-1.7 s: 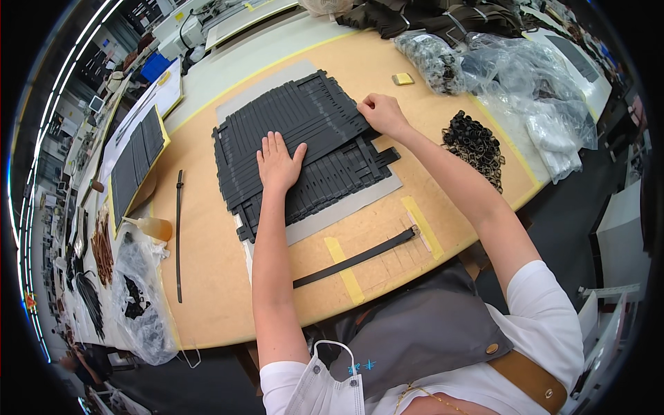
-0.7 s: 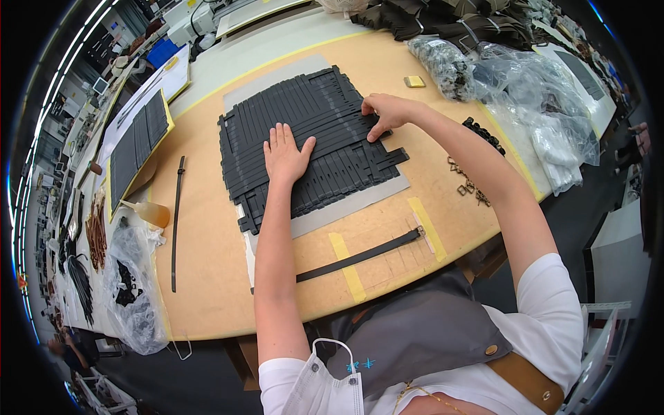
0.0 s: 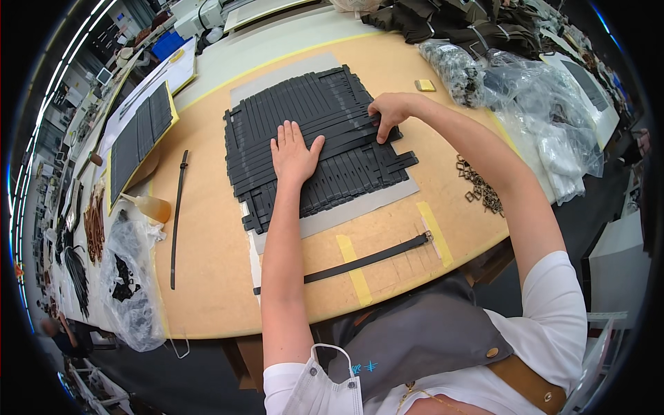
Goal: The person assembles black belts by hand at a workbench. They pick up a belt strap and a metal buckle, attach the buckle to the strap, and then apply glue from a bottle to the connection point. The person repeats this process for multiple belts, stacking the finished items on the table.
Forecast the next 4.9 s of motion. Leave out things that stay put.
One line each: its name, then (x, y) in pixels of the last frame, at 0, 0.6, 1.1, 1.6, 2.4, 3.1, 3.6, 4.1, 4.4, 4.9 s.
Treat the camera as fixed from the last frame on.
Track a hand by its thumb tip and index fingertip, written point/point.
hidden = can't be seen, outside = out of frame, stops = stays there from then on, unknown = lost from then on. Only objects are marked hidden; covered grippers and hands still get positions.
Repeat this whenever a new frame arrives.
bundle of black straps: (322, 139) (322, 139) (319, 137) (302, 112) (313, 130) (310, 131) (309, 128) (290, 99) (335, 214) (344, 245)
right hand: (383, 142)/(378, 121) (376, 123)/(379, 120) (359, 90)/(373, 100) (342, 56)/(353, 67) (360, 118)/(363, 93) (369, 127)/(358, 101) (369, 120)/(367, 113) (330, 111)/(339, 107) (404, 208)/(404, 204) (408, 223)/(424, 218)

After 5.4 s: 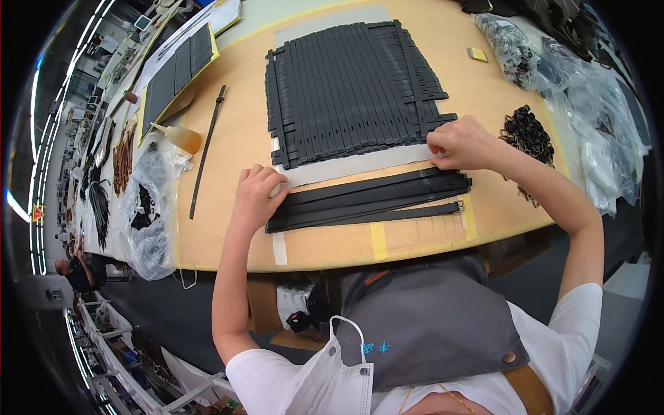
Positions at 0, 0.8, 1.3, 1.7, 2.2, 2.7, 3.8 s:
bundle of black straps: (365, 197) (365, 197) (372, 195) (360, 179) (361, 165) stops
stack of black straps on grey sheet: (351, 91) (351, 81) (350, 69) stops
black belt with buckle: (373, 217) (373, 217) (373, 217) (373, 217) (376, 224) (373, 227) (367, 235)
left hand: (285, 189)/(283, 184) (292, 168)/(293, 166) (345, 192)/(345, 169) (357, 195)/(359, 168) (353, 213)/(354, 179) (333, 193)/(338, 182) (428, 168)/(432, 152)
right hand: (437, 159)/(442, 152) (413, 139)/(416, 133) (423, 167)/(419, 146) (426, 175)/(422, 154) (437, 218)/(437, 203) (446, 234)/(442, 228) (458, 173)/(465, 150)

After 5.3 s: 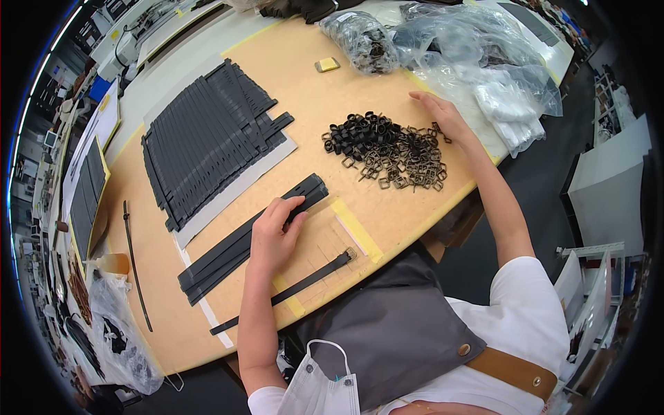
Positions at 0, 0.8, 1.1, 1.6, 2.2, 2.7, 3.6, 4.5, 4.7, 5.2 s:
bundle of black straps: (247, 240) (240, 242) (239, 245) (237, 245) (237, 245) (239, 244) (245, 226) stops
single black belt strap: hidden hidden hidden (237, 260) (243, 259) (259, 278) (255, 266) stops
small black keeper loop: hidden (331, 141) (322, 169) (312, 189) (309, 205) hidden hidden (312, 166) (314, 194) (314, 218)
left hand: (304, 215)/(300, 201) (297, 214)/(293, 201) (293, 214)/(288, 200) (297, 216)/(288, 201) (312, 222)/(302, 206) (333, 234)/(321, 234) (320, 229)/(308, 218) (317, 226)/(306, 217) (315, 225)/(303, 215) (316, 228)/(305, 220)
right hand: (418, 100)/(408, 95) (334, 147)/(337, 141) (324, 167)/(327, 166) (311, 192)/(313, 181) (312, 206)/(314, 199) (274, 237)/(264, 229) (240, 203)/(237, 201) (314, 167)/(313, 159) (316, 194)/(315, 192) (316, 214)/(315, 206)

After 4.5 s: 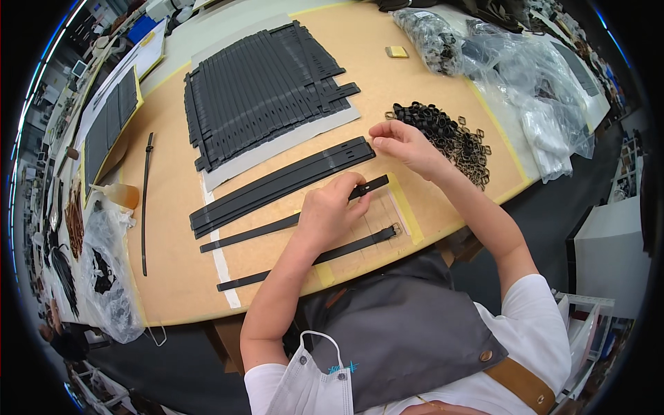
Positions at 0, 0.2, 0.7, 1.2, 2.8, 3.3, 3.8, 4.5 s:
single black belt strap: (292, 221) (291, 221) (293, 222) (293, 219) (281, 228) (279, 228) (281, 227) (282, 223)
small black keeper loop: (371, 139) (372, 165) (366, 189) (350, 191) hidden hidden hidden hidden
metal buckle: hidden hidden hidden (420, 157) (352, 168) (350, 173) (351, 172) (364, 155)
left hand: (367, 197)/(359, 185) (366, 195)/(357, 182) (366, 199)/(357, 188) (360, 196)/(353, 187) (348, 175)/(340, 180) (348, 171)/(342, 174) (348, 178)/(341, 173) (354, 179)/(343, 167)
right hand: (376, 140)/(372, 134) (376, 164)/(371, 164) (370, 184)/(369, 177) (426, 151)/(424, 145) (355, 177)/(349, 163) (356, 169)/(350, 169) (354, 169)/(348, 170) (370, 148)/(365, 148)

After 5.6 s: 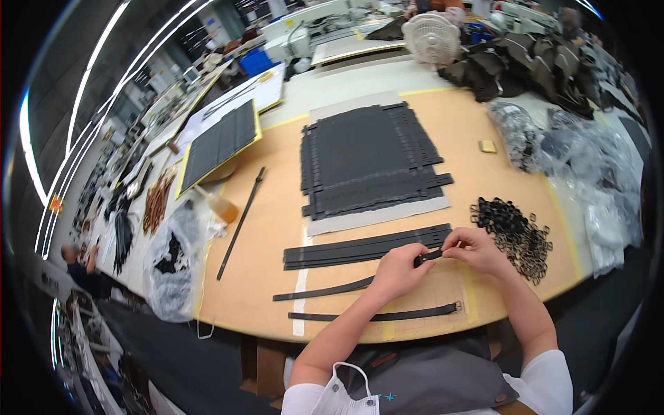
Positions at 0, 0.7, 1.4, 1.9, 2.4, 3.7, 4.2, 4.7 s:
metal buckle: (441, 251) (437, 259) (435, 260) (433, 264) (437, 260) (441, 261) (442, 254) (444, 265)
left hand: (432, 263)/(424, 251) (434, 262)/(428, 262) (434, 264)/(428, 264) (431, 265)/(425, 267) (429, 268)/(425, 266) (435, 275)/(431, 262) (432, 265)/(427, 253) (438, 272)/(437, 259)
right hand: (447, 253)/(447, 248) (441, 265)/(441, 259) (440, 266)/(439, 261) (438, 269)/(437, 263) (444, 263)/(443, 258) (438, 267)/(441, 256) (462, 239)/(449, 242) (441, 264)/(435, 264)

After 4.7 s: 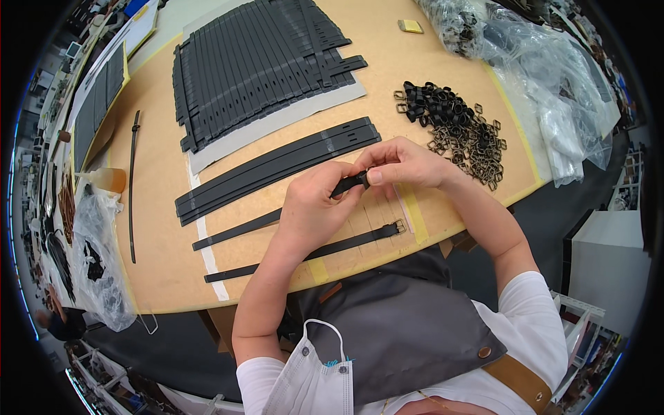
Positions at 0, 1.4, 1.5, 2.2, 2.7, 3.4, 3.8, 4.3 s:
single black belt strap: (276, 216) (275, 217) (275, 217) (278, 218) (281, 216) (279, 222) (274, 243) (314, 228)
small black keeper loop: (348, 184) hidden hidden hidden hidden (376, 178) (387, 188) (389, 205)
metal buckle: (368, 176) hidden hidden (385, 168) (383, 173) (384, 176) (397, 182) (402, 201)
left hand: (362, 187)/(357, 170) (354, 189)/(347, 178) (354, 188)/(348, 177) (359, 189)/(352, 175) (361, 192)/(357, 183) (353, 199)/(360, 172) (366, 204)/(370, 191) (340, 166)/(340, 157)
right hand: (364, 177)/(357, 176) (362, 180)/(368, 182) (361, 181)/(368, 181) (364, 181)/(369, 184) (358, 187)/(367, 194) (361, 189)/(365, 189) (389, 121)/(390, 122) (412, 116)/(419, 111)

